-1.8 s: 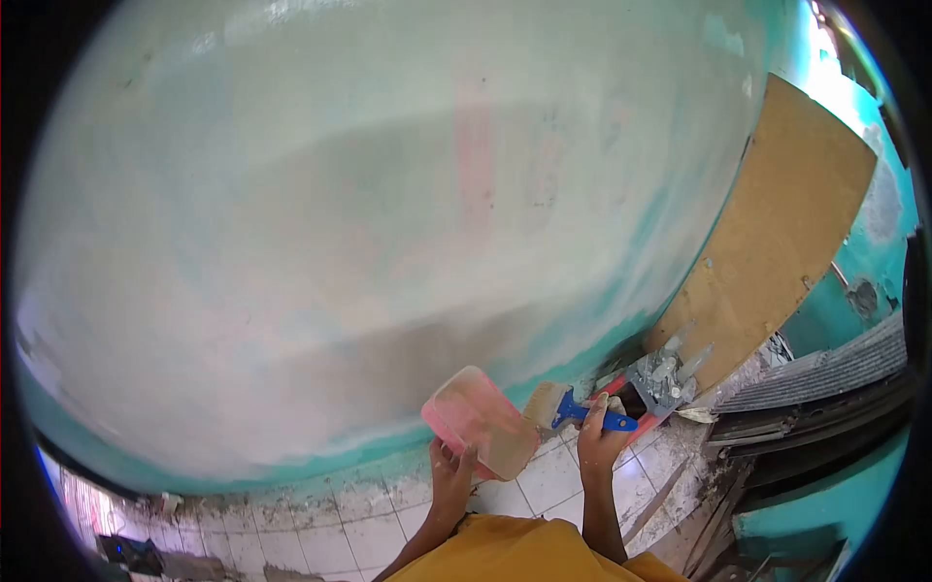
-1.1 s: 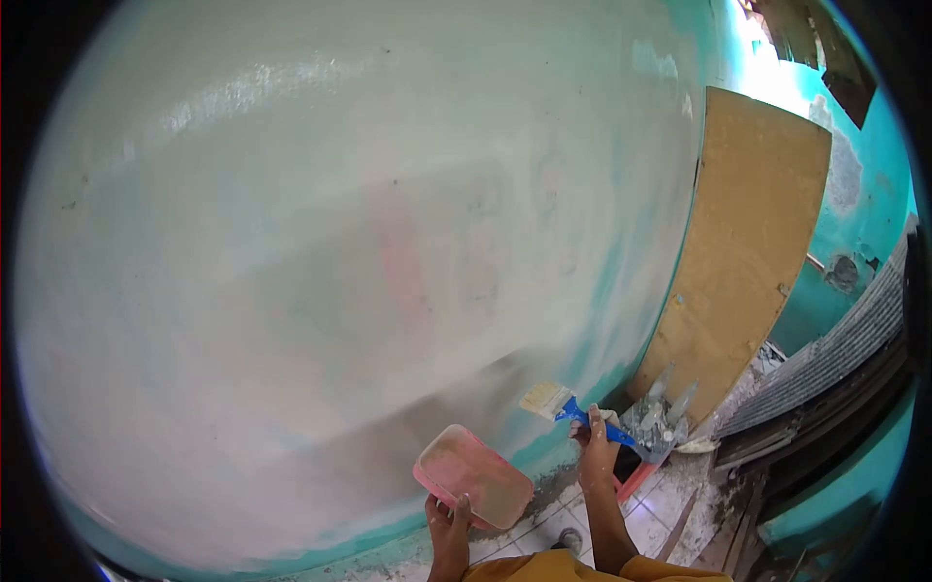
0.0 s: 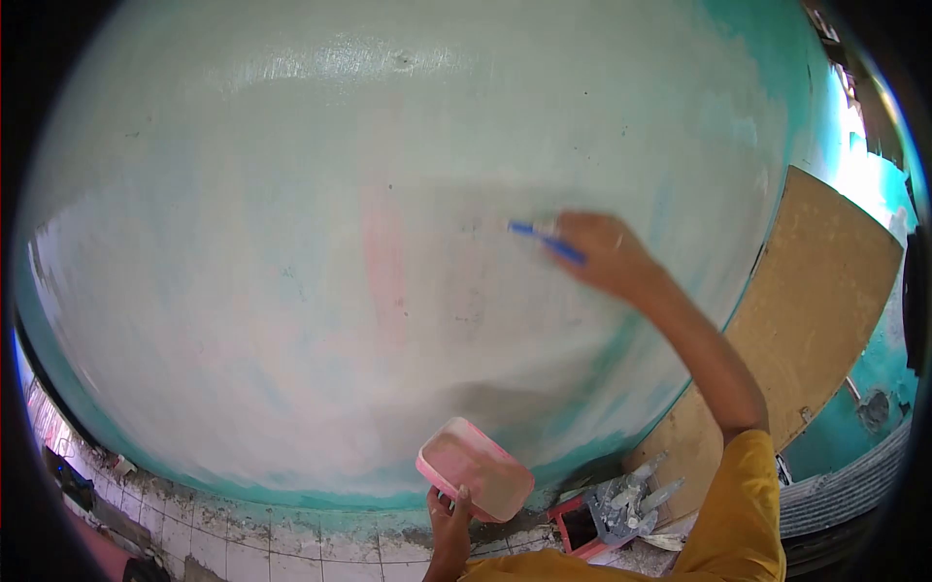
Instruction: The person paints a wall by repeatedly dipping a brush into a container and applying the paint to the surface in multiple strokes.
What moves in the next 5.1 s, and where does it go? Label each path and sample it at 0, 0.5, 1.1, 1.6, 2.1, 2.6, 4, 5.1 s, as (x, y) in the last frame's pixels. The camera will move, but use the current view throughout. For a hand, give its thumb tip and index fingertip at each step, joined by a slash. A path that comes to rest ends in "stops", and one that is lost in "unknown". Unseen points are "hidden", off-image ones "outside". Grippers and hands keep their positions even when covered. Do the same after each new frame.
pink plastic paint container: (475, 470) (440, 473) (431, 483) (434, 481) (433, 475) (432, 472) (423, 477) (605, 441)
blue-handled paintbrush: (542, 239) (525, 296) (513, 279) (531, 164) (546, 113) (529, 294) (508, 392) (687, 462)
left hand: (462, 488)/(445, 480) (427, 493)/(412, 483) (417, 501)/(405, 491) (418, 498)/(406, 488) (417, 493)/(404, 483) (415, 490)/(405, 479) (408, 495)/(399, 487) (610, 472)/(575, 453)
right hand: (550, 249)/(555, 238) (538, 292)/(530, 278) (526, 277)/(518, 263) (545, 186)/(539, 166) (545, 137)/(552, 125) (536, 305)/(530, 292) (513, 405)/(506, 392) (708, 447)/(693, 461)

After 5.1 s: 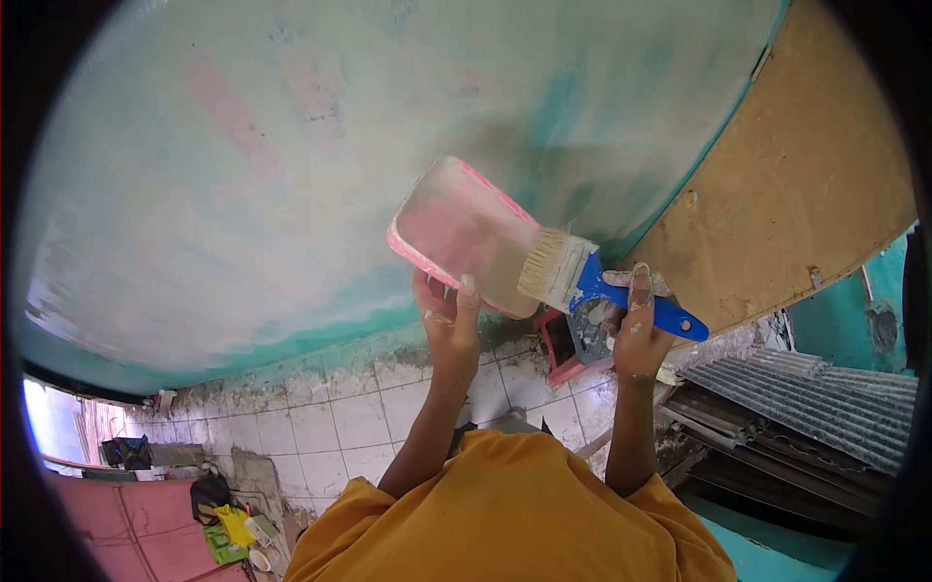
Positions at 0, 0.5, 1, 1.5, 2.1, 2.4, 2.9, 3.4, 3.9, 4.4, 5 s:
pink plastic paint container: (469, 237) (464, 224) (445, 196) (489, 181) (536, 212) (533, 212) (517, 221) (504, 249) (479, 239) (432, 260) (439, 255)
blue-handled paintbrush: (603, 287) (578, 271) (585, 216) (642, 36) outside hidden (586, 37) (573, 123) (595, 33) (588, 42) (588, 15)
left hand: (467, 283)/(435, 254) (464, 267)/(428, 244) (432, 230)/(415, 213) (479, 209)/(457, 200) (534, 238)/(510, 238) (534, 237)/(506, 238) (519, 250)/(492, 250) (502, 270)/(482, 274) (468, 259)/(455, 263) (419, 280)/(409, 278) (425, 277)/(414, 275)
right hand: (638, 269)/(615, 287) (599, 248)/(583, 262) (622, 202)/(599, 218) (653, 45)/(651, 35) (589, 5)/(596, 3) unknown

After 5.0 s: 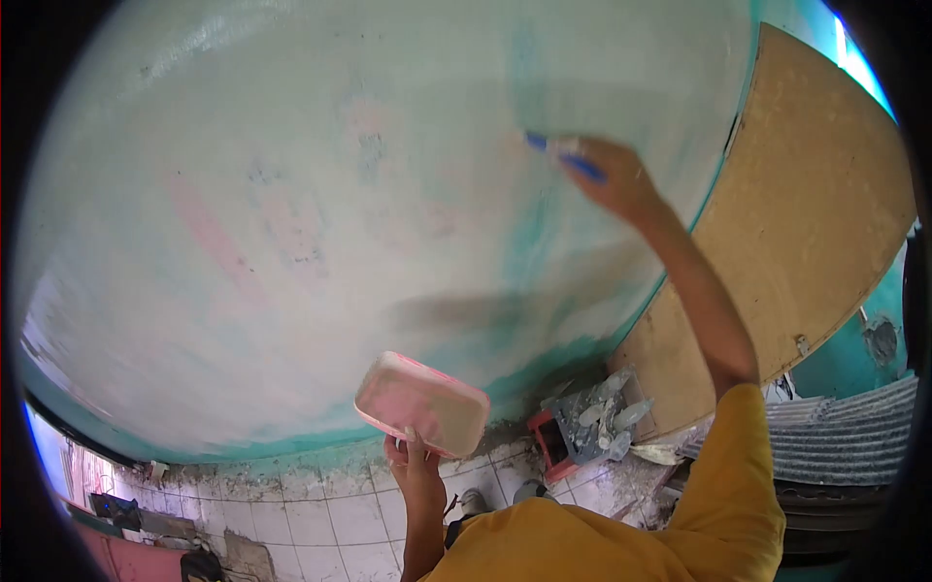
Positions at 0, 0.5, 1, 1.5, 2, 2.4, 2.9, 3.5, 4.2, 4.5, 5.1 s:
pink plastic paint container: (422, 404) (457, 396) (480, 400) (474, 395) (425, 412) (420, 407) (413, 374) (400, 369) stops
blue-handled paintbrush: (556, 150) (543, 224) (551, 44) (572, 31) (528, 313) (580, 288) (575, 237) (585, 234) (588, 234) (554, 309) (572, 248)
left hand: (409, 430)/(401, 419) (453, 425)/(437, 416) (479, 429)/(462, 422) (469, 423)/(453, 416) (416, 432)/(403, 427) (403, 425)/(398, 417) (392, 386)/(389, 379) (378, 376)/(379, 367) (381, 373)/(383, 366) unknown
right hand: (568, 165)/(564, 149) (560, 225)/(548, 215) (568, 67)/(560, 53) (580, 55)/(570, 38) (537, 327)/(530, 316) (601, 282)/(589, 287) (591, 246)/(586, 242) (601, 235)/(589, 239) (598, 237)/(585, 240) (568, 311)/(559, 310) (587, 252)/(578, 252)

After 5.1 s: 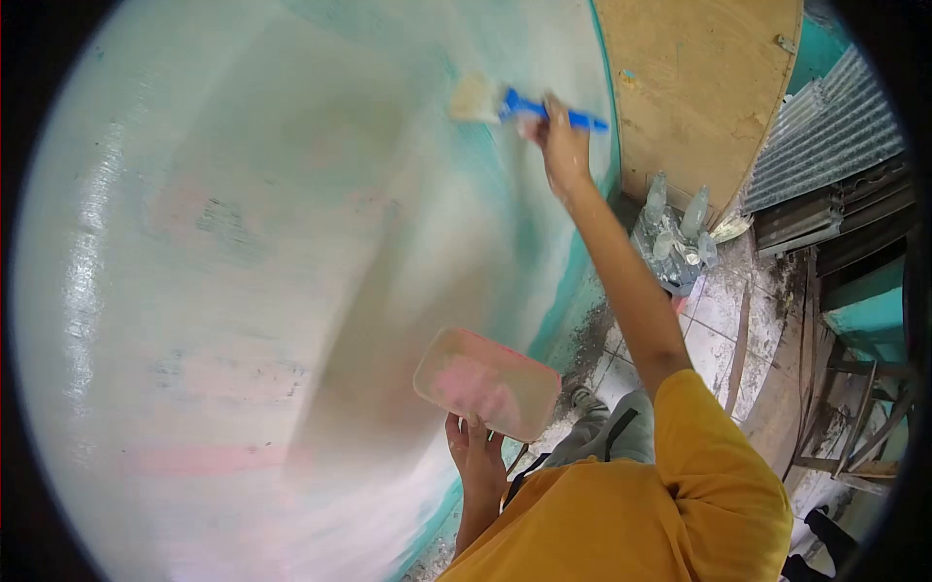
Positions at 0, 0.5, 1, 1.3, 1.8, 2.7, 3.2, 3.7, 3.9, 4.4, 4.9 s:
pink plastic paint container: (488, 384) (495, 392) (495, 396) (495, 399) (505, 402) (518, 415) (538, 430) (546, 468) (539, 475) (520, 483) (526, 492)
blue-handled paintbrush: (526, 108) (566, 222) (564, 248) (565, 239) (562, 258) (561, 281) (562, 287) (549, 269) (566, 305) (531, 255) (566, 316)
left hand: (470, 413)/(464, 400) (481, 416)/(474, 404) (482, 420)/(472, 405) (485, 422)/(474, 407) (499, 420)/(486, 407) (507, 431)/(496, 422) (534, 446)/(516, 439) (540, 487)/(533, 478) (537, 494)/(525, 486) (512, 504)/(508, 491) (543, 504)/(517, 498)
right hand: (545, 97)/(535, 107) (575, 210)/(568, 223) (574, 240)/(566, 246) (575, 232)/(563, 237) (579, 256)/(572, 257) (576, 282)/(570, 284) (571, 282)/(565, 287) (571, 272)/(562, 270) (578, 302)/(574, 303) (556, 259)/(547, 256) (575, 312)/(572, 311)

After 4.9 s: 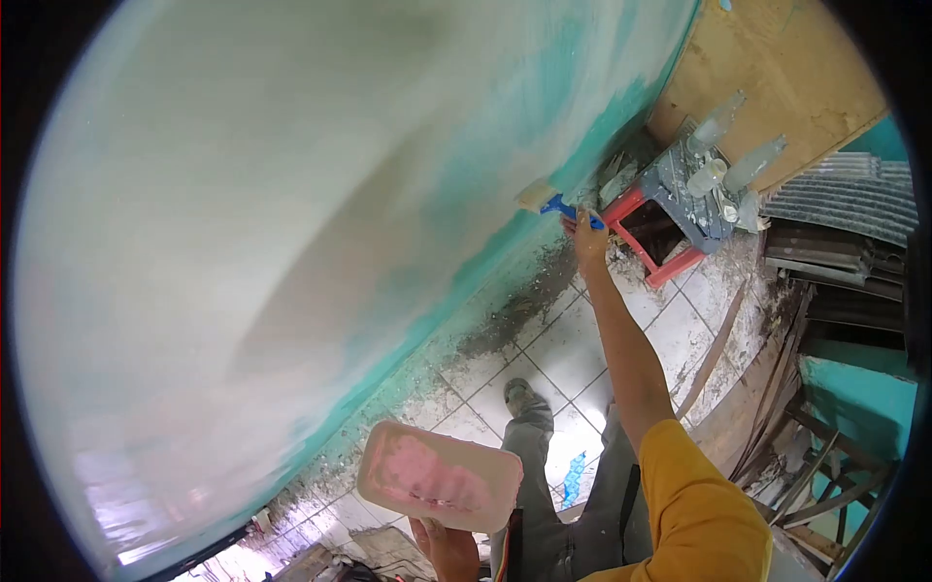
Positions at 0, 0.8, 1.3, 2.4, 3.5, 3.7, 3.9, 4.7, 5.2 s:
pink plastic paint container: (440, 476) (454, 498) (445, 520) (421, 511) (443, 533) (443, 535) (432, 543) (435, 544) outside
blue-handled paintbrush: (562, 207) (542, 197) (517, 125) (496, 145) (483, 226) (502, 277) (457, 256) (496, 316) (686, 514)
left hand: (467, 506)/(423, 482) (461, 527)/(437, 508) (456, 550)/(434, 524) (433, 535)/(402, 517) (433, 563)/(432, 539) (465, 547)/(453, 536) (453, 558)/(436, 546) (436, 563)/(428, 549) outside
right hand: (578, 205)/(572, 204) (571, 207)/(560, 202) (564, 125)/(543, 124) (553, 172)/(531, 157) (517, 244)/(507, 232) (514, 271)/(510, 269) (475, 255)/(470, 250) (512, 314)/(507, 316) (724, 514)/(715, 508)

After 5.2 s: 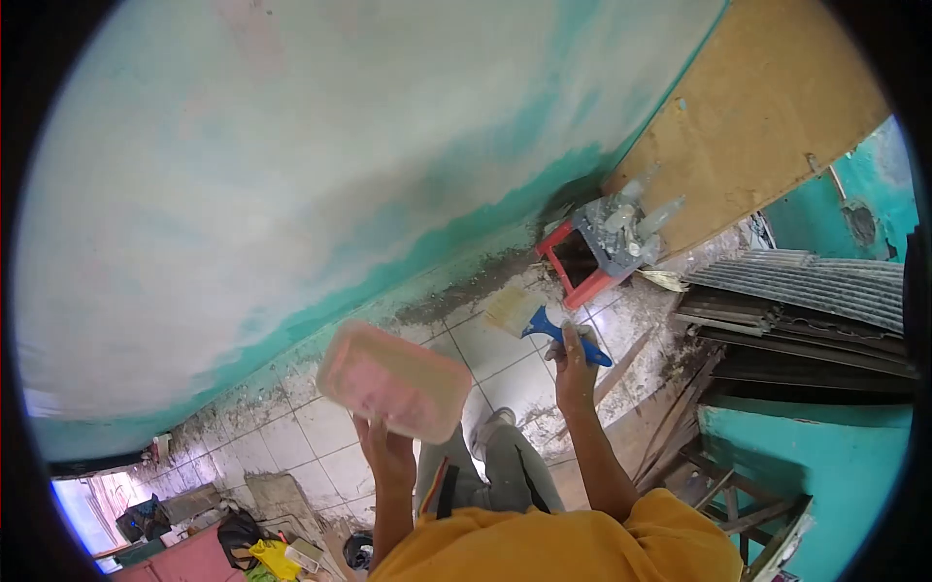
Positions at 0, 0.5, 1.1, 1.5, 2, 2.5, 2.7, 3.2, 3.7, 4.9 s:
pink plastic paint container: (395, 381) (440, 301) (522, 223) (626, 172) (657, 143) (622, 101) (608, 97) (595, 104) (633, 92) (671, 118)
blue-handled paintbrush: (546, 326) (620, 331) (623, 274) (704, 213) (734, 174) (716, 121) (698, 113) (707, 101) (730, 20) (712, 22)
left hand: (373, 416)/(366, 385) (425, 348)/(401, 303) (532, 288)/(474, 220) (645, 219)/(588, 172) (678, 179)/(624, 144) (641, 124)/(593, 109) (625, 116)/(575, 103) (607, 121)/(559, 109) (652, 103)/(603, 98) (691, 133)/(649, 127)
right hand: (572, 327)/(568, 333) (668, 339)/(648, 328) (646, 255)/(634, 275) (715, 198)/(707, 211) (742, 161)/(733, 174) (729, 113)/(724, 133) (711, 105)/(704, 117) (727, 103)/(720, 109) (750, 37)/(740, 31) (724, 30)/(717, 27)

